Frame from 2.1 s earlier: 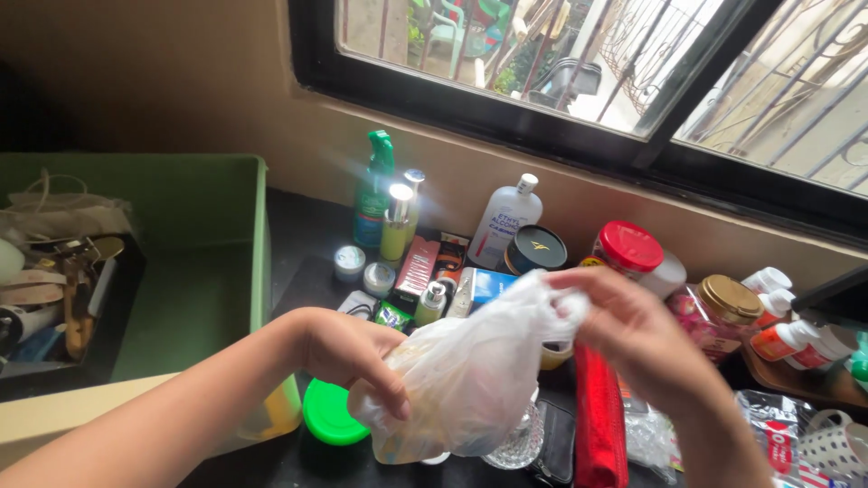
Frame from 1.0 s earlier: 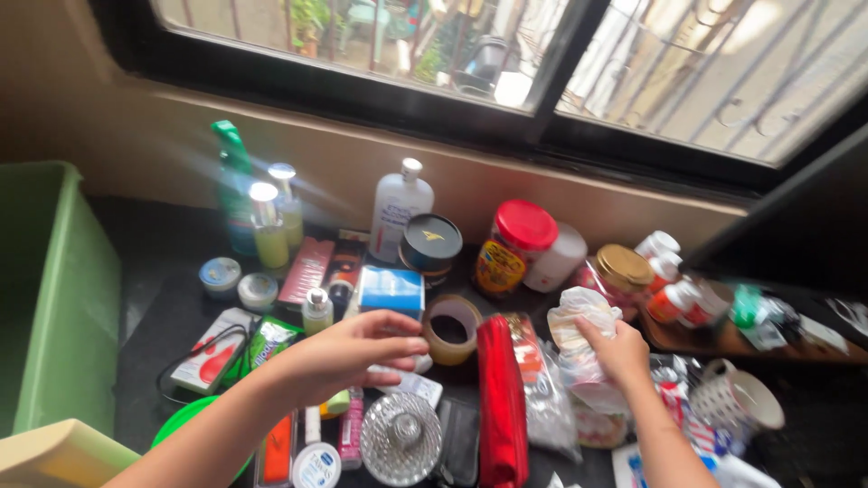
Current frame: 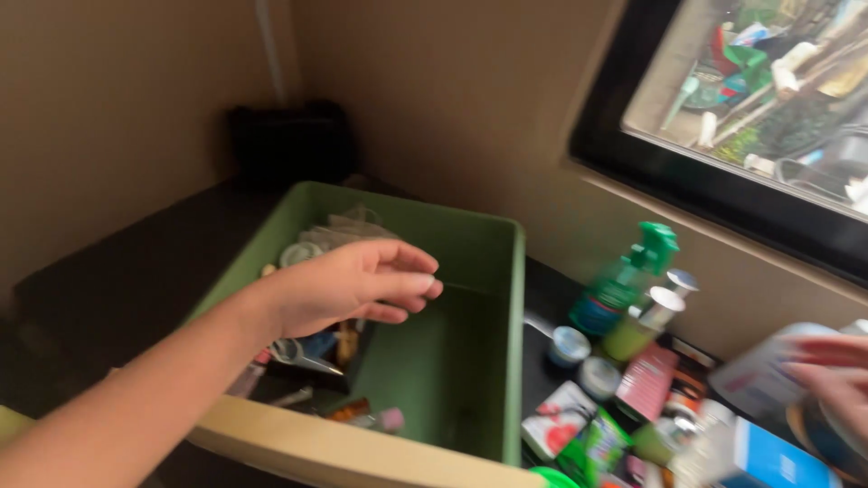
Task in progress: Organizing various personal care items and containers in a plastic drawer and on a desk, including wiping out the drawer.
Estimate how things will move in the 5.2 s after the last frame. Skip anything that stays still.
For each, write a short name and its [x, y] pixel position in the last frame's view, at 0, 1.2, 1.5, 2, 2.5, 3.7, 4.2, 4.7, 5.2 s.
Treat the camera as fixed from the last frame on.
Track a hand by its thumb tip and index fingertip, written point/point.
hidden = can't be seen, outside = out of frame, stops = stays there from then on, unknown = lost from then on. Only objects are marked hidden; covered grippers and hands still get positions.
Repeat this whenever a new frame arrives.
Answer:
small pink perfume bottle: hidden hidden hidden [342, 236] [600, 334] [548, 365] stops
black and silver stapler: hidden [311, 407] [293, 400] [440, 297] [662, 413] [576, 371] [580, 374] stops
clear baby oil bottle with pink cap: [361, 416] [361, 416] [361, 416] [361, 416] [361, 416] [361, 416] [361, 416] [369, 414] [417, 320]
small amber tube: [335, 395] [335, 395] [335, 395] [335, 395] [335, 395] [335, 395] [335, 395] [360, 359] [391, 315]
left hand: [422, 281]/[434, 273] [259, 355]/[266, 349] [257, 342]/[262, 340] [353, 232]/[326, 239] [614, 328]/[591, 317] [548, 330]/[563, 317] [369, 342]/[383, 332] [347, 386]/[360, 378] [391, 327]/[404, 308]

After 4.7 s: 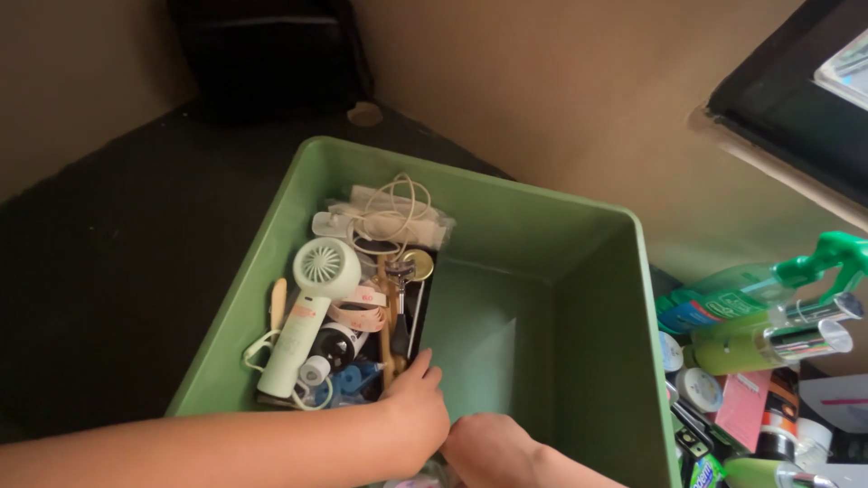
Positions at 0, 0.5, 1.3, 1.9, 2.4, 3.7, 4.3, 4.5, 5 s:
clear baby oil bottle with pink cap: [423, 479] outside outside hidden hidden hidden hidden hidden hidden
small amber tube: [435, 459] [502, 432] hidden hidden hidden hidden outside outside hidden
mint handheld fan: [312, 301] [312, 301] [312, 301] [312, 301] [312, 301] [693, 302] outside outside outside
left hand: [395, 452]/[407, 431] [510, 460]/[518, 413] outside/[723, 473] [732, 463]/[719, 433] [681, 408]/[682, 371] [795, 315]/[816, 148] outside outside outside
right hand: [468, 477]/[469, 465] outside/[649, 461] outside [699, 474]/[715, 461] [775, 449]/[790, 435] [642, 402]/[627, 313] outside outside outside

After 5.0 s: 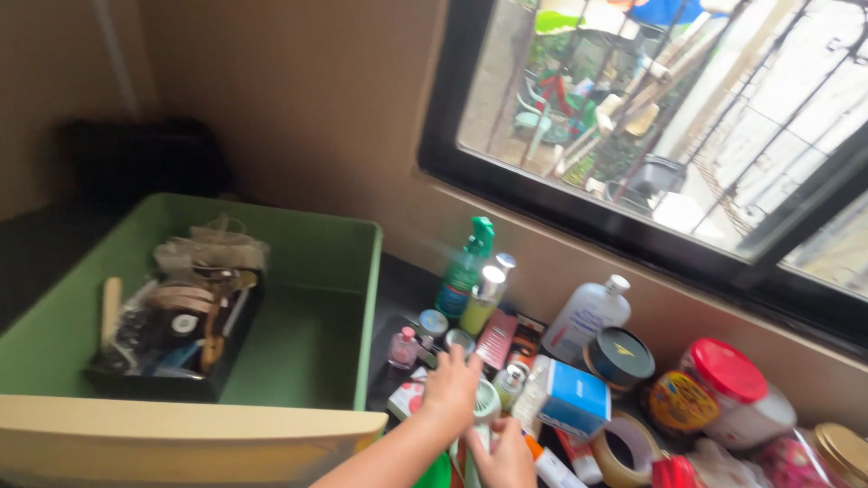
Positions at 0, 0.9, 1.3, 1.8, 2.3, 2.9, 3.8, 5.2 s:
mint handheld fan: [481, 418] hidden hidden hidden hidden [452, 422] stops
white cable: [224, 237] [224, 237] [224, 237] [224, 237] [208, 221] [479, 237] [547, 452] hidden
black box of small items: [179, 332] [179, 332] [180, 330] [174, 330] [138, 324] [138, 324] [138, 324] [164, 336]
left hand: [461, 407]/[469, 361] [156, 325]/[147, 308] [147, 336]/[136, 311] [169, 291]/[159, 267] [170, 226]/[176, 226] [426, 250]/[440, 244] [529, 422]/[538, 406] [162, 292]/[150, 274]
right hand: [467, 434]/[495, 427] [191, 331]/[232, 318] [206, 330]/[221, 316] [205, 354]/[223, 341] [190, 298]/[261, 266] [463, 245]/[468, 205] [550, 444]/[565, 446] [223, 350]/[225, 334]

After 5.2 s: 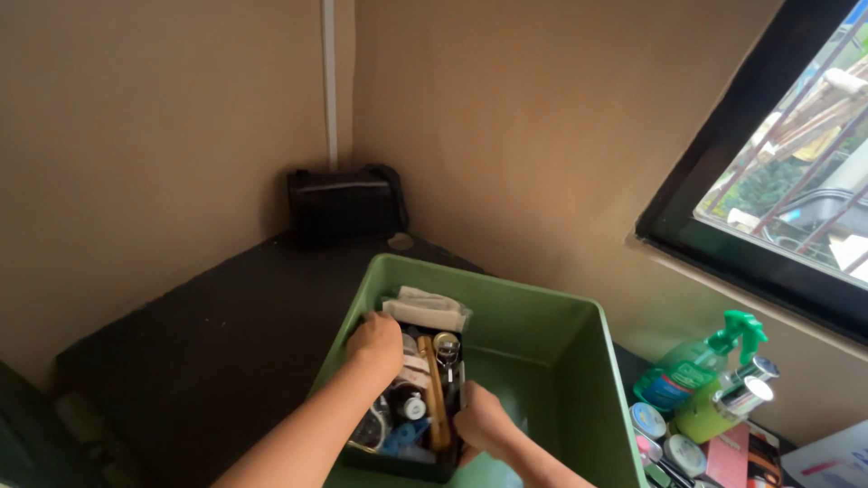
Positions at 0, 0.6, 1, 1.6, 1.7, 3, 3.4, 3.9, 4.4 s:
black box of small items: [410, 400] [469, 375] outside outside outside hidden hidden hidden hidden
flat white packet: hidden hidden [368, 382] [368, 382] [368, 382] [368, 382] [368, 382] [373, 358] [360, 358]
flat white packet: [429, 309] [429, 309] [429, 309] [429, 309] [429, 309] [429, 309] [429, 309] [367, 296] [375, 330]
left hand: [390, 345]/[376, 323] [444, 266]/[442, 307] [759, 375]/[714, 374] outside outside outside [367, 362]/[351, 336] [374, 366]/[345, 332] [379, 347]/[344, 310]
right hand: [457, 418]/[451, 397] [531, 402]/[517, 370] outside outside outside unknown

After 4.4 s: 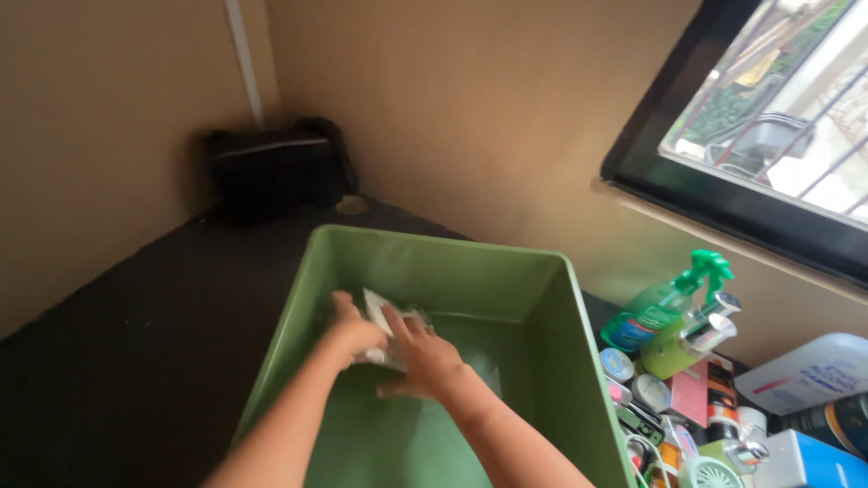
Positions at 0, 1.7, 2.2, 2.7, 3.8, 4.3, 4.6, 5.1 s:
flat white packet: [376, 352] outside outside hidden hidden hidden hidden hidden
flat white packet: [391, 319] outside outside hidden hidden hidden hidden hidden
crumpled white tissue: hidden outside outside [867, 476] [711, 444] outside outside outside
green spray bottle: [660, 305] [660, 305] [660, 305] [660, 305] outside outside outside [710, 462]
left hand: [393, 336]/[345, 295] outside outside outside/[847, 459] [807, 454]/[744, 380] unknown
right hand: [390, 382]/[390, 315] outside unknown

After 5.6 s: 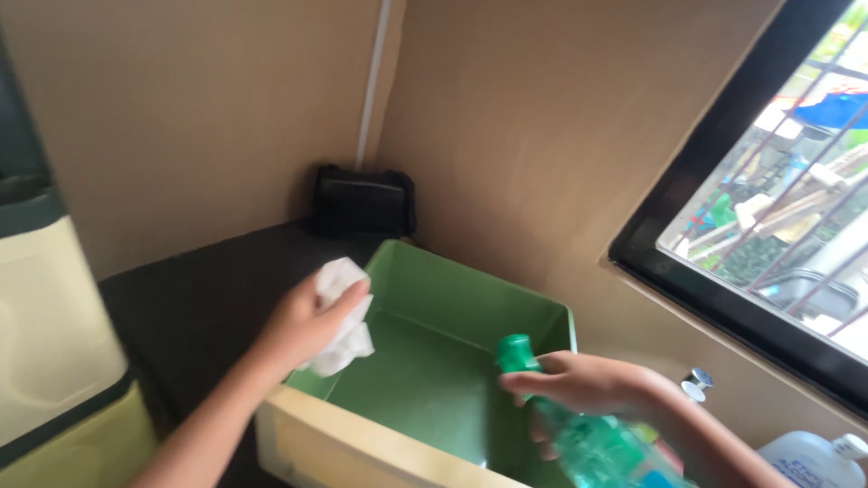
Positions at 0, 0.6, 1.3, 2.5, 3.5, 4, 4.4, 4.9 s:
crumpled white tissue: [340, 319] [347, 338] [440, 322] [545, 373] [558, 398] [561, 401] [561, 392] [345, 383]
green spray bottle: [583, 434] [626, 337] [611, 360] stops
green plastic drawer with cream front: [420, 373] [420, 373] [420, 373] [431, 464] [507, 367] [447, 359] [472, 351] [488, 321]
left hand: [360, 290]/[358, 286] [364, 329]/[358, 319] [457, 291]/[449, 282] [336, 448]/[365, 411] [320, 364]/[335, 372] [458, 286]/[492, 252] [493, 245]/[471, 234] [504, 247]/[488, 242]
right hand: [509, 370]/[525, 396] [641, 293]/[650, 288] [629, 332]/[664, 323] [550, 378]/[562, 354] [550, 391]/[550, 396] [554, 391]/[551, 401] [545, 400]/[551, 380] [405, 362]/[430, 350]

